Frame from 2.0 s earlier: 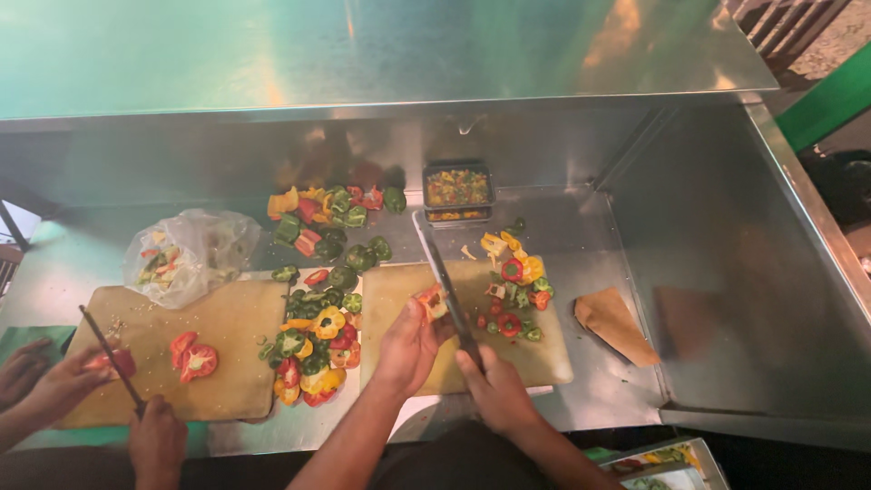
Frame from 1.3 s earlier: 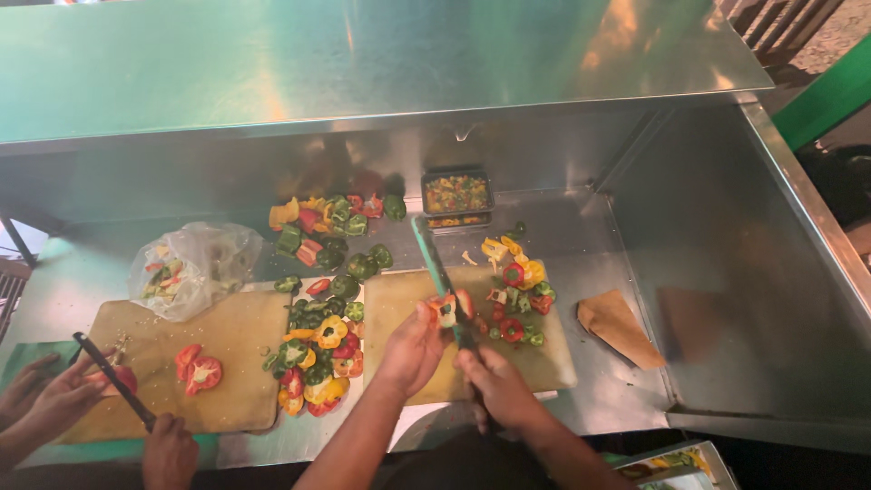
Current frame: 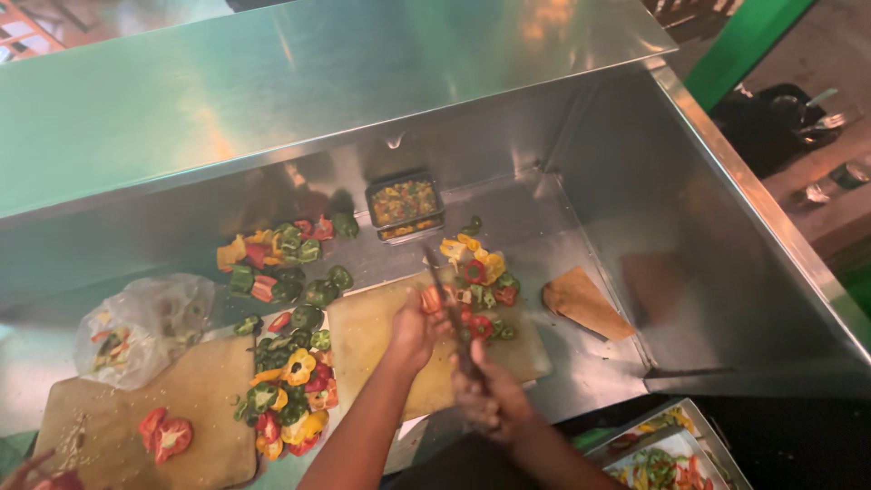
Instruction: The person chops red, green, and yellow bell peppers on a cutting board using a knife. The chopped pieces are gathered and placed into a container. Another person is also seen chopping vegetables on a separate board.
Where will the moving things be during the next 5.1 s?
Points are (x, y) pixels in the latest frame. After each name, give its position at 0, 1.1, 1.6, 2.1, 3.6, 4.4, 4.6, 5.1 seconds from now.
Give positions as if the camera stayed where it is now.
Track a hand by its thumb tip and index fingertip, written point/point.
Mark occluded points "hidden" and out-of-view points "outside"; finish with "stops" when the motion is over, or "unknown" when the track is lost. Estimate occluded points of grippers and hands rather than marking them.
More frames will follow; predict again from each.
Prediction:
long kitchen knife: (450, 310) (463, 362) (489, 342) (460, 372) (440, 367) (450, 373) (447, 370) (439, 364)
red bell pepper piece: (435, 298) hidden (332, 244) stops
small green bell pepper: (346, 225) hidden (372, 278) (430, 370) (431, 373) (437, 379) stops
left hand: (413, 286)/(444, 290) (342, 213)/(339, 198) (384, 299)/(366, 271) (430, 390)/(424, 360) (432, 388)/(431, 364) (432, 400)/(421, 378) (434, 400)/(432, 372) (432, 395)/(435, 369)
right hand: (482, 343)/(456, 359) (491, 401)/(501, 391) (508, 385)/(519, 385) (483, 421)/(494, 416) (459, 415)/(468, 417) (470, 419)/(479, 414) (462, 417)/(475, 409) (459, 419)/(472, 412)

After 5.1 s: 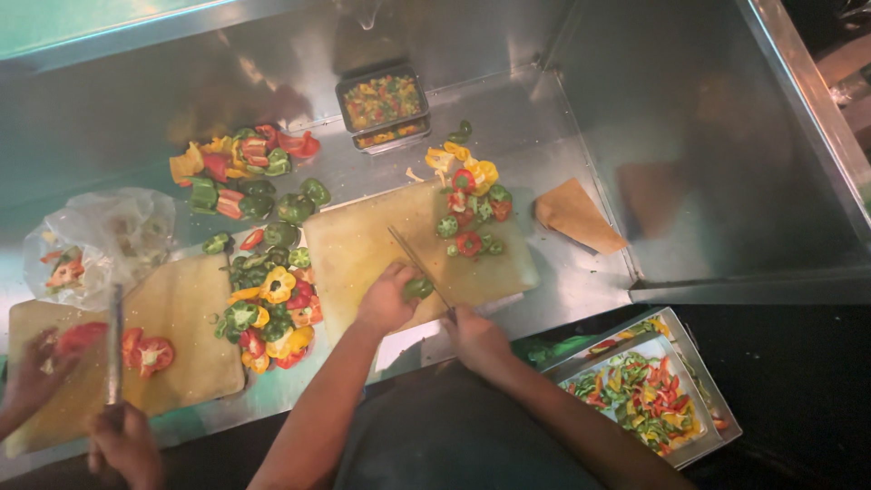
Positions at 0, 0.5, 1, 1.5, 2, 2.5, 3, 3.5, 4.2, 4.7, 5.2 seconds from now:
long kitchen knife: (423, 271) (430, 284) (437, 281) (414, 306) (410, 264) (370, 234) (377, 222) (391, 208) (371, 240) (438, 223) (462, 292)
small green bell pepper: (418, 287) (418, 285) (399, 296) (396, 300) (355, 267) (365, 264) (367, 240) (401, 241) (385, 231) (421, 263) (423, 256)
green bell pepper piece: hidden hidden hidden hidden hidden hidden hidden hidden hidden (402, 244) (412, 178)
left hand: (416, 301)/(419, 276) (417, 298)/(418, 276) (403, 313)/(392, 292) (405, 317)/(386, 299) (338, 281)/(348, 255) (343, 264)/(347, 232) (338, 239)/(361, 216) (359, 245)/(408, 223) (353, 237)/(395, 229) (381, 234)/(398, 230) (429, 173)/(418, 169)
right hand: (443, 322)/(457, 316) (453, 332)/(462, 324) (462, 326)/(474, 325) (448, 350)/(459, 341) (441, 317)/(448, 315) (399, 295)/(416, 290) (414, 294)/(418, 300) (427, 277)/(424, 289) (422, 264)/(406, 295) (462, 251)/(439, 270) (486, 341)/(486, 351)

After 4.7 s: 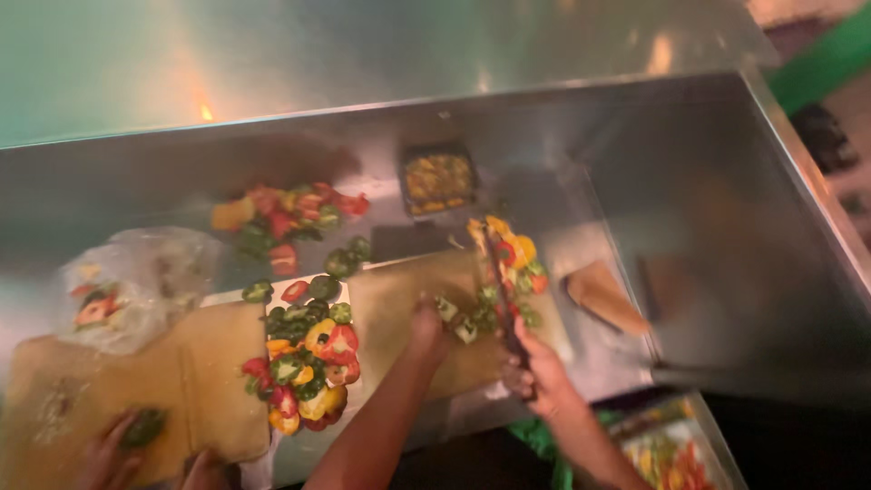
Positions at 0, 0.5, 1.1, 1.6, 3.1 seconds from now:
long kitchen knife: (501, 293) (504, 361) (502, 324) (503, 306) (446, 283)
small green bell pepper: (463, 328) (465, 321) (465, 321) (472, 336) (439, 307)
green bell pepper piece: (444, 308) (461, 246) hidden hidden hidden
left hand: (424, 296)/(440, 293) (480, 243)/(466, 237) (365, 240)/(358, 233) (465, 328)/(456, 323) (411, 303)/(435, 290)
right hand: (524, 322)/(499, 339) (530, 414)/(527, 425) (528, 370)/(534, 367) (534, 352)/(535, 345) (467, 348)/(474, 359)

